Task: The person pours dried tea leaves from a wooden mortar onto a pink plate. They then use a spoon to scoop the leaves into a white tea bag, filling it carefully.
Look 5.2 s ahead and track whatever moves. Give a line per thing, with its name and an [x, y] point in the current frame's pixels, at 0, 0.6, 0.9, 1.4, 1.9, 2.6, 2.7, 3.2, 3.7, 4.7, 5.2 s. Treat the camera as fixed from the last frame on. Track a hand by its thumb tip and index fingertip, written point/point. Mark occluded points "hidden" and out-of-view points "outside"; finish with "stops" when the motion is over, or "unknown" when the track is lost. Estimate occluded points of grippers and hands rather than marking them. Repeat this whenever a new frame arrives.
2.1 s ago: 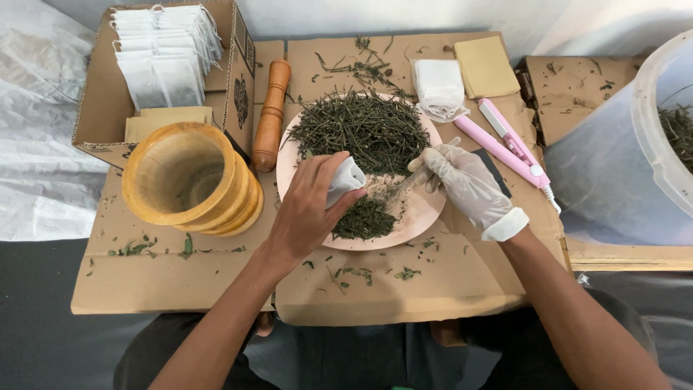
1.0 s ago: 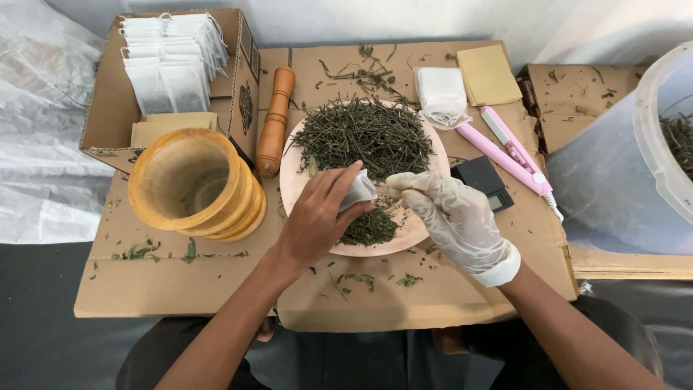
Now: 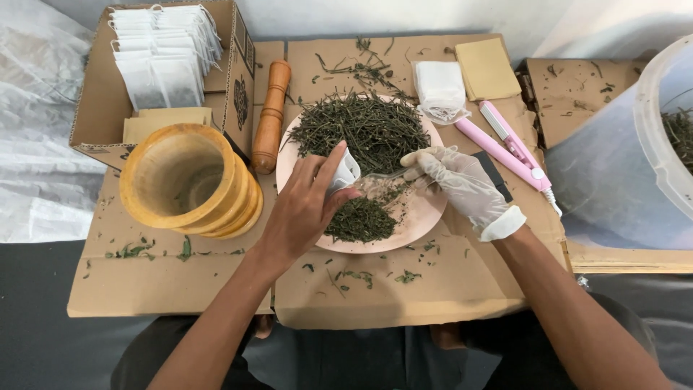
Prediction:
white tea bag: [343, 173] [343, 178] [342, 177] [354, 190] [354, 190] [341, 180] [342, 180] [344, 185] stops
clear plastic spoon: [394, 177] [397, 187] [407, 181] [392, 176] [391, 184] [415, 185] [409, 188] [409, 183] [419, 163] [393, 183] [407, 171]
left hand: [357, 194]/[343, 147] [359, 198]/[341, 151] [358, 196]/[342, 157] [367, 205]/[357, 172] [369, 206]/[358, 172] [357, 194]/[341, 162] [358, 194]/[342, 162] [362, 199]/[346, 166] [363, 202]/[349, 169] [366, 204]/[357, 167] [360, 202]/[350, 165]
right hand: [415, 155]/[407, 161] [417, 156]/[413, 168] [436, 143]/[425, 160] [422, 157]/[408, 162] [420, 195]/[407, 186] [435, 153]/[426, 171] [428, 156]/[419, 175] [436, 147]/[423, 164] [472, 122]/[444, 139] [427, 186]/[408, 172] [433, 147]/[422, 158]

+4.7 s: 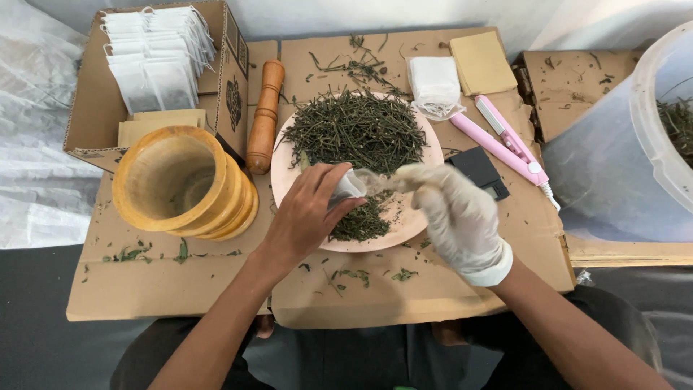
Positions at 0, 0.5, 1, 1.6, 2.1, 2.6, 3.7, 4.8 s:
clear plastic spoon: [386, 182] [402, 170] [395, 187] [401, 183] [384, 176] [379, 180] [389, 187] [389, 189]
left hand: [361, 203]/[352, 167] [355, 202]/[344, 164] [356, 203]/[347, 165] [354, 203]/[341, 166] [362, 209]/[351, 173] [358, 201]/[348, 163] [354, 197]/[339, 158] [355, 202]/[339, 164]
right hand: [420, 184]/[401, 171] [427, 145]/[417, 156] [414, 158]/[413, 178] [430, 145]/[420, 160] [413, 148]/[400, 160] [405, 170]/[394, 169] [399, 155]/[398, 173] [406, 160]/[395, 173]

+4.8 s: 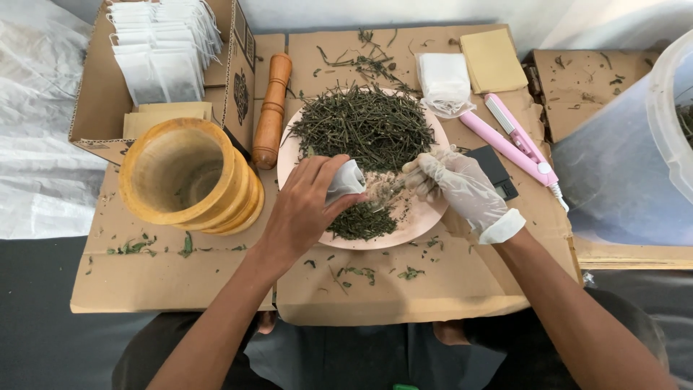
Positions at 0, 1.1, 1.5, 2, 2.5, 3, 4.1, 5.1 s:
white tea bag: [345, 181] [342, 178] [341, 179] [356, 189] [354, 190] [353, 194] [365, 202] [363, 187]
clear plastic spoon: [396, 185] [408, 179] [420, 169] [409, 171] [393, 179] [391, 179] [390, 184] [387, 183]
left hand: [363, 198]/[347, 159] [360, 193]/[342, 165] [359, 193]/[343, 164] [372, 207]/[363, 168] [373, 207]/[362, 171] [376, 209]/[362, 173] [384, 221]/[378, 173] [367, 202]/[369, 163]
right hand: [415, 157]/[403, 169] [441, 136]/[427, 152] [460, 126]/[441, 142] [447, 132]/[428, 146] [415, 158]/[406, 165] [414, 155]/[403, 166] [401, 164]/[391, 176] [399, 170]/[385, 167]

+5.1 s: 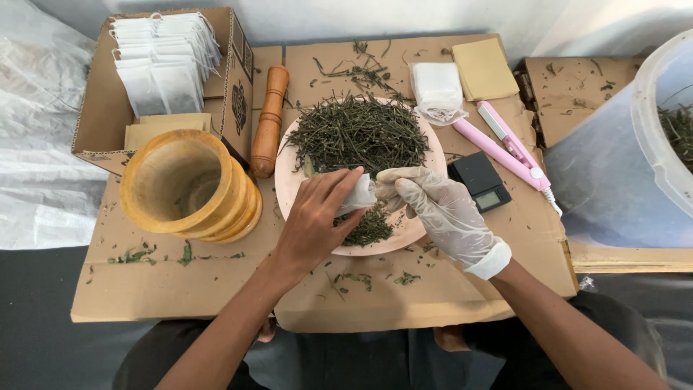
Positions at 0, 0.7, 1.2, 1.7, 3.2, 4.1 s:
white tea bag: [358, 194] [361, 191] [353, 185] [346, 180] [345, 175] [357, 188]
clear plastic spoon: [381, 190] [388, 184] [393, 175] [408, 170] [394, 196] [403, 169]
left hand: [363, 209]/[363, 171] [364, 206]/[362, 169] [361, 201]/[350, 163] [355, 193]/[342, 159] [349, 191]/[342, 158] [364, 209]/[357, 175]
right hand: [393, 177]/[379, 175] [409, 172]/[396, 171] [427, 170]/[411, 165] [439, 153]/[426, 157] [414, 170]/[409, 180] [441, 142]/[428, 150]

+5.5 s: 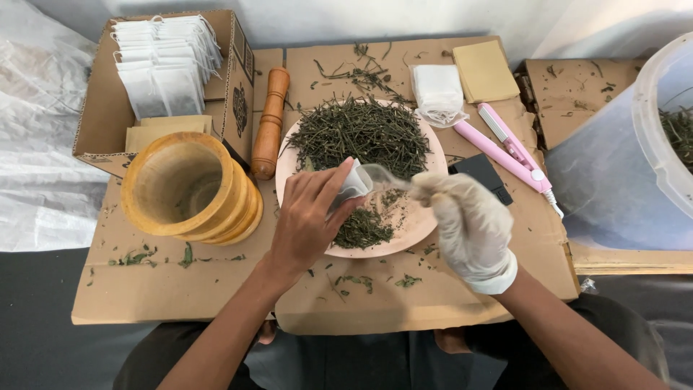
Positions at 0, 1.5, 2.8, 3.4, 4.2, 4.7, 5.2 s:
white tea bag: [353, 183] [345, 185] [347, 187] [356, 196] [361, 204] [348, 191] [336, 182]
clear plastic spoon: [394, 182] [424, 189] [418, 167] [387, 188] [385, 195] [386, 185] [384, 194]
left hand: [364, 202]/[353, 164] [360, 200]/[341, 167] [360, 203]/[345, 166] [369, 213]/[358, 174] [373, 214]/[366, 184] [365, 204]/[349, 169] [359, 193]/[337, 161]
right hand: [428, 188]/[416, 177] [430, 171]/[429, 181] [454, 134]/[441, 144] [407, 175]/[396, 173] [396, 175]/[388, 200] [418, 195]/[405, 185] [392, 204]/[396, 189]

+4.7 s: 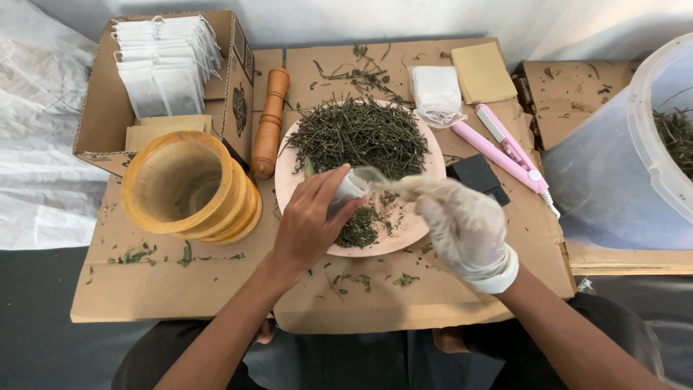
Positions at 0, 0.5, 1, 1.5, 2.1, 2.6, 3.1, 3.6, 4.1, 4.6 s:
white tea bag: [348, 190] [336, 181] [352, 192] [376, 193] [382, 195] [348, 181] [333, 174] [343, 186] [346, 205] [352, 191]
clear plastic spoon: [386, 183] [383, 193] hidden hidden hidden [390, 191] [383, 188] [401, 171] [384, 193] [387, 190]
left hand: [364, 203]/[349, 168] [358, 191]/[337, 160] [371, 204]/[345, 177] [364, 197]/[362, 194] [367, 200]/[368, 194] [349, 185]/[352, 185] [318, 169]/[329, 174] [327, 186]/[339, 187] [342, 194]/[341, 169] [348, 197]/[340, 174]
right hand: [417, 193]/[405, 184] [391, 202]/[396, 188] [369, 226]/[378, 196] [352, 203]/[356, 188] [349, 213]/[360, 196] [390, 202]/[389, 186] [399, 206]/[400, 193] [398, 181]/[398, 167] [394, 202]/[391, 185] [393, 200]/[391, 181]

